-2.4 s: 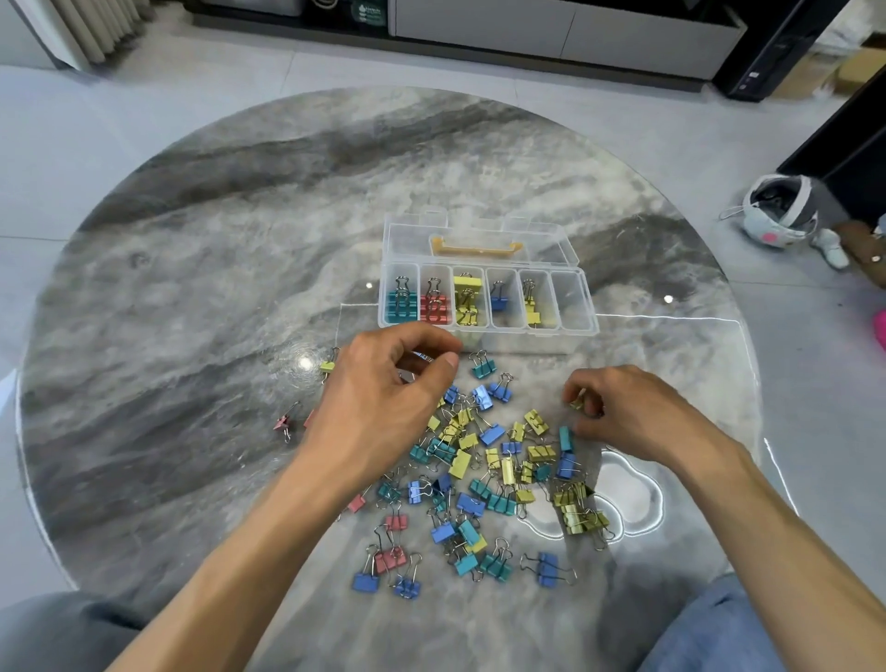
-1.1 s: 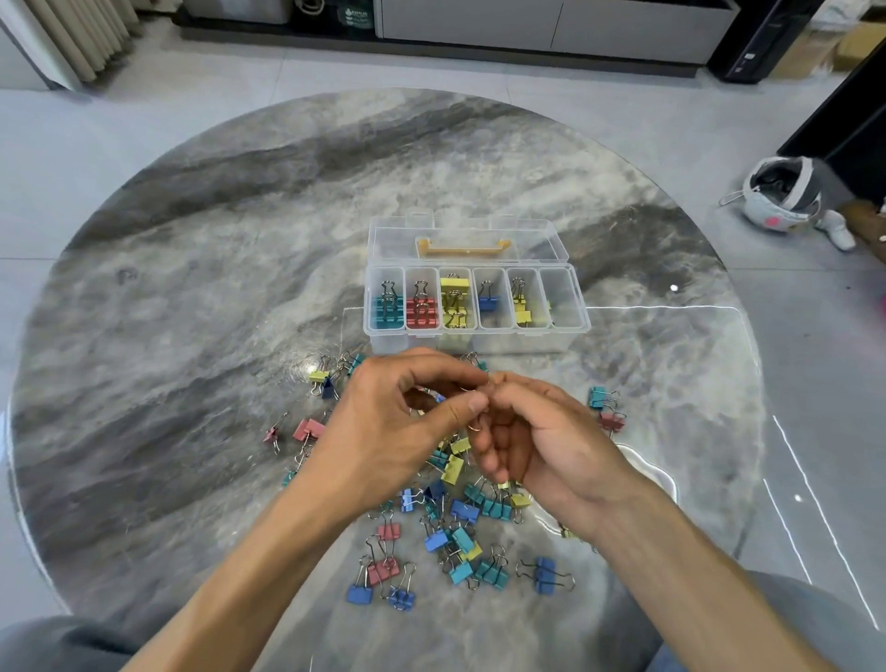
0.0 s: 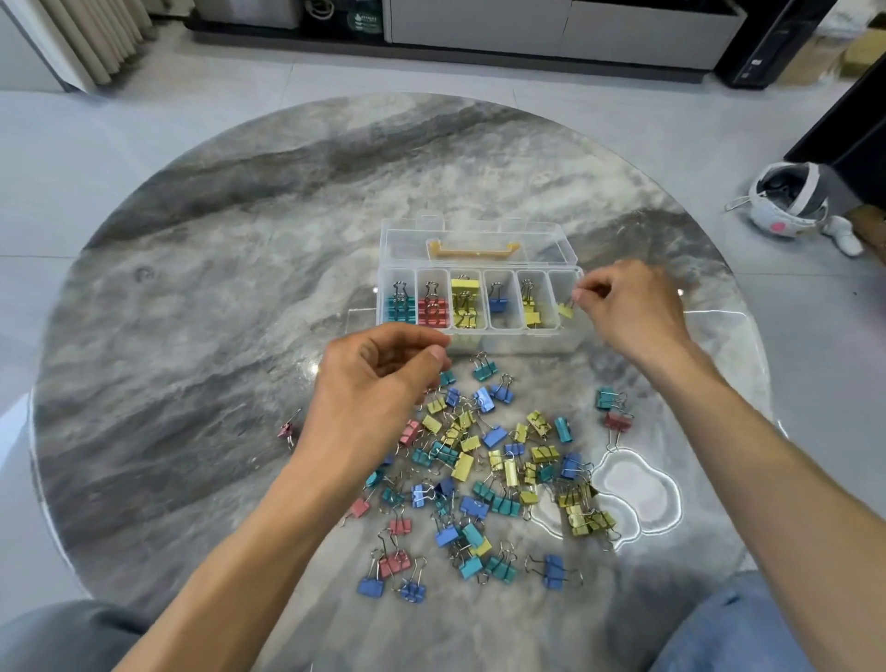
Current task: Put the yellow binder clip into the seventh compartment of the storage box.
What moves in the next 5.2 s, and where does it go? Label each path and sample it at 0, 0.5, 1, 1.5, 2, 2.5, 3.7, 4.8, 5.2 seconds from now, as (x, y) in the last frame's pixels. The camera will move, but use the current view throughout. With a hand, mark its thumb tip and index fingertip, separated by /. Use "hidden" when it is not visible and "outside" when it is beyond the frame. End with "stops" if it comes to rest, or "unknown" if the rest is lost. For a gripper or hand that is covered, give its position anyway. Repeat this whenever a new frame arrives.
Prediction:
yellow binder clip: hidden hidden (466, 367) (469, 356) (472, 360) (473, 358) (461, 353) (531, 318) (526, 319)
left hand: (442, 355)/(451, 343) (411, 352)/(428, 338) (457, 371)/(460, 348) (466, 376)/(471, 362) (454, 363)/(470, 372) (473, 362)/(473, 374) (463, 366)/(459, 352) (428, 333)/(439, 322) (392, 325)/(408, 323)
right hand: (574, 289)/(573, 290) (471, 427)/(442, 411) (461, 383)/(454, 358) (475, 351)/(466, 399) (475, 362)/(468, 431) (478, 355)/(474, 420) (477, 368)/(484, 382) (531, 310)/(537, 312) (419, 412)/(417, 387)

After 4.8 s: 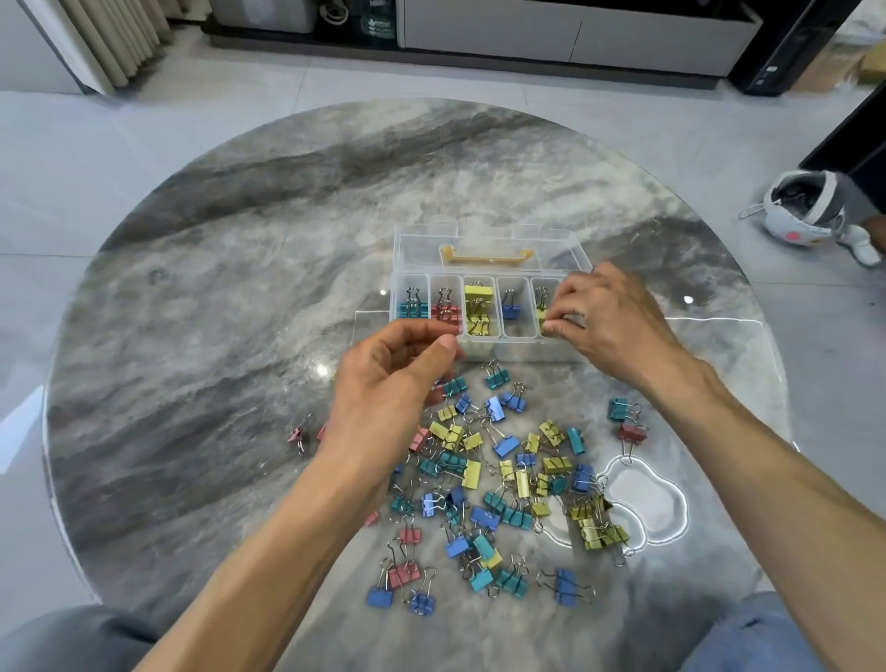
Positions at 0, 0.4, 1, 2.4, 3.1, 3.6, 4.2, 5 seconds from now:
clear plastic storage box: (498, 292) (498, 292) (498, 292) (498, 292) (498, 292) (498, 292) (454, 294) (454, 293)
small yellow binder clip: hidden hidden (459, 387) (509, 367) (482, 368) (581, 327) (536, 323) (536, 323)
left hand: (445, 341)/(456, 331) (409, 333)/(424, 331) (458, 369)/(466, 343) (498, 369)/(488, 384) (498, 376)/(498, 370) (446, 349)/(462, 346) (400, 342)/(425, 342) (395, 337)/(419, 333)
right hand: (546, 318)/(552, 320) (432, 420)/(430, 395) (462, 387)/(467, 384) (502, 358)/(519, 359) (494, 368)/(485, 364) (593, 300)/(593, 300) (571, 311)/(572, 301) (426, 437)/(437, 413)

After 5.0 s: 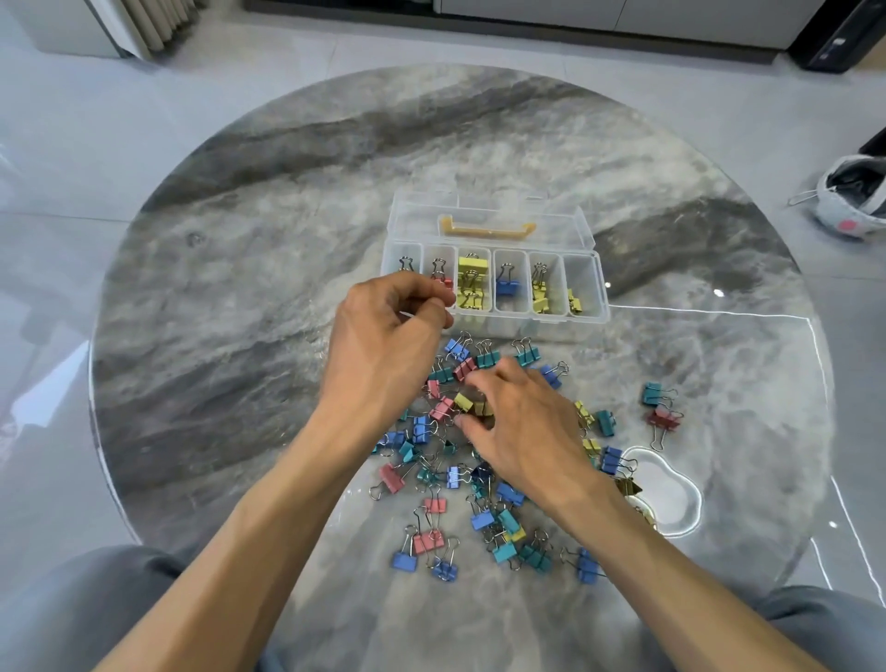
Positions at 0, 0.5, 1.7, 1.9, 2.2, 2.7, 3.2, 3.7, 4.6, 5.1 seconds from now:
yellow binder clip: hidden (466, 412) (581, 401) (546, 352) (532, 347) (515, 316) (507, 323) (545, 295) (542, 305) (542, 305)
yellow binder clip: hidden hidden (505, 427) (505, 427) (505, 427) (505, 427) (505, 427) (505, 427) (518, 393) (533, 341)
left hand: (433, 303)/(458, 300) (447, 308)/(466, 305) (496, 342)/(502, 339) (541, 364)/(528, 347) (518, 359)/(534, 324) (522, 336)/(513, 326) (498, 331)/(526, 332) (477, 312)/(497, 302) (483, 353)/(507, 316) (540, 366)/(530, 350)
right hand: (455, 408)/(467, 385) (452, 411)/(463, 398) (597, 393)/(596, 403) (555, 355)/(553, 358) (551, 332)/(542, 340) (527, 339)/(523, 349) (536, 331)/(536, 332) (564, 288)/(564, 295) (515, 373)/(512, 363) (547, 336)/(547, 318)

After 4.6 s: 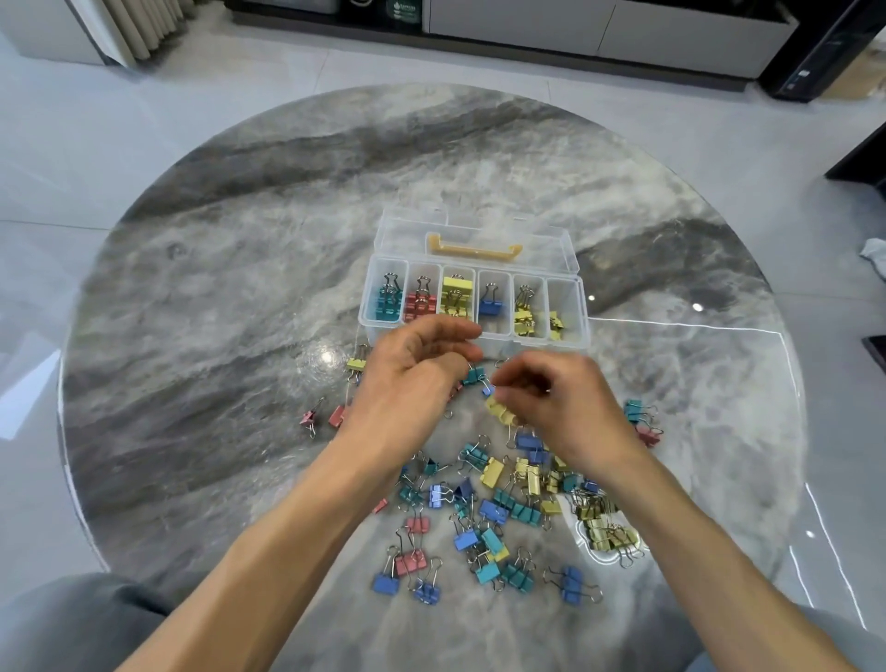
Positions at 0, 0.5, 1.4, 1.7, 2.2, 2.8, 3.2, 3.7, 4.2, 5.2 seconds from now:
yellow binder clip: (501, 412) (515, 361) (508, 338) (558, 299) (525, 325) stops
small yellow binder clip: (514, 422) (514, 422) (514, 422) (514, 422) (514, 422) (514, 422) (514, 422) (504, 375) (495, 368) (560, 321)
left hand: (467, 370)/(490, 334) (523, 385)/(513, 368) (515, 355)/(531, 382) (497, 354)/(520, 363) (478, 349)/(502, 347) (477, 349)/(497, 339) (467, 352)/(491, 345) (503, 373)/(515, 356) (505, 368)/(527, 334) (473, 324)/(482, 286)
right hand: (499, 390)/(496, 380) (530, 355)/(530, 337) (509, 342)/(502, 351) (565, 293)/(546, 305) (519, 321)/(523, 330) (561, 346)/(555, 344) (492, 430)/(512, 423) (498, 396)/(507, 387) (508, 372)/(519, 353) (599, 294)/(577, 320)

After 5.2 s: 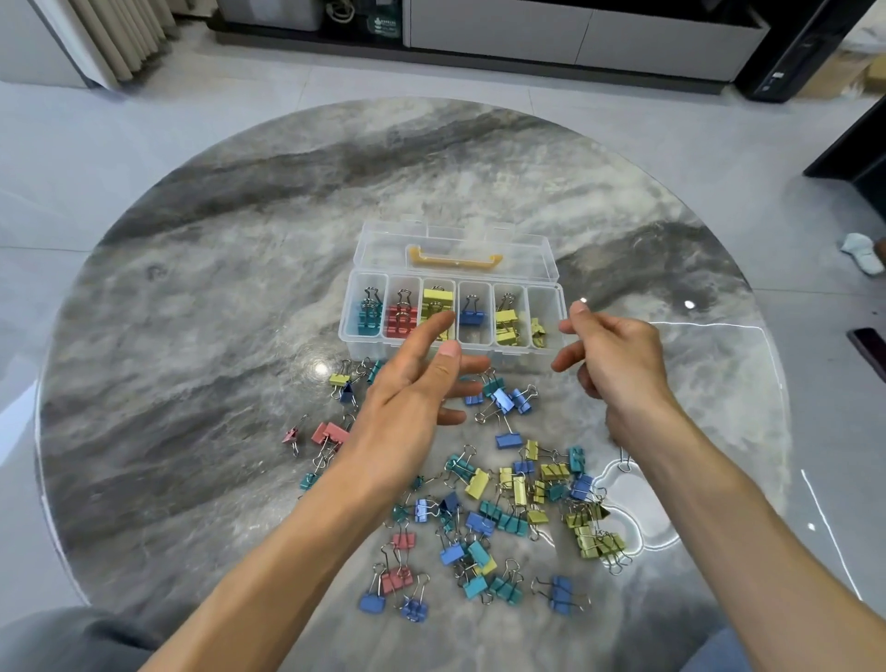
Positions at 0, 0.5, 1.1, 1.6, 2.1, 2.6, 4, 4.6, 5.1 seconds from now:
small yellow binder clip: (532, 449) (531, 452) (537, 430) (541, 414) (574, 338) (538, 337) hidden hidden hidden
yellow binder clip: hidden hidden hidden (552, 473) (552, 473) (552, 473) (503, 430) (478, 379) (455, 365)
left hand: (451, 340)/(459, 302) (439, 336)/(463, 316) (433, 322)/(450, 301) (432, 325)/(444, 302) (435, 325)/(454, 307) (451, 339)/(461, 315) (492, 402)/(505, 379) (473, 367)/(477, 369) (472, 375)/(464, 363)
right hand: (579, 304)/(559, 330) (533, 463)/(529, 431) (522, 425)/(529, 420) (549, 418)/(540, 412) (565, 341)/(569, 334) (559, 431)/(558, 407) (510, 440)/(520, 450) (495, 379)/(502, 395) (490, 367)/(470, 387)

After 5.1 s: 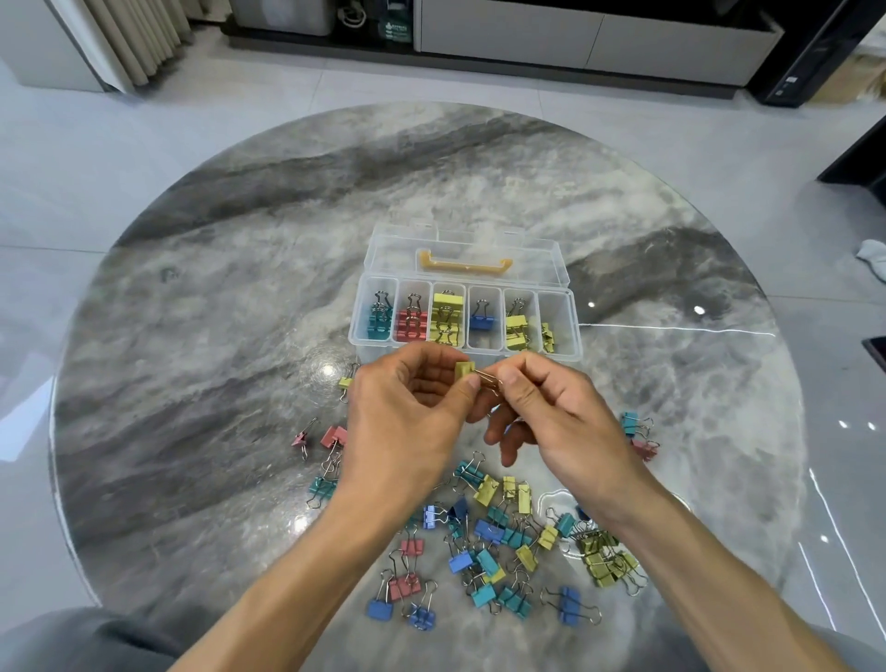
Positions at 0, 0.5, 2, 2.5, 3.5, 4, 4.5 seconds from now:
yellow binder clip: (464, 370) (509, 349) (511, 335) (511, 335) hidden hidden hidden
yellow binder clip: (486, 490) (486, 490) (503, 410) (491, 393) (515, 337) stops
yellow binder clip: (525, 499) (525, 499) (525, 499) (525, 499) (525, 499) (510, 464) (492, 401)
left hand: (480, 380)/(472, 368) (489, 382)/(481, 357) (460, 367)/(469, 362) (505, 405)/(507, 380) (469, 371)/(481, 360) (476, 385)/(491, 377) (483, 405)/(506, 377)
right hand: (499, 372)/(478, 392) (548, 334)/(542, 337) (506, 403)/(516, 410) (509, 400)/(502, 395) (537, 364)/(534, 372) (515, 466)/(516, 469) (519, 401)/(515, 390)

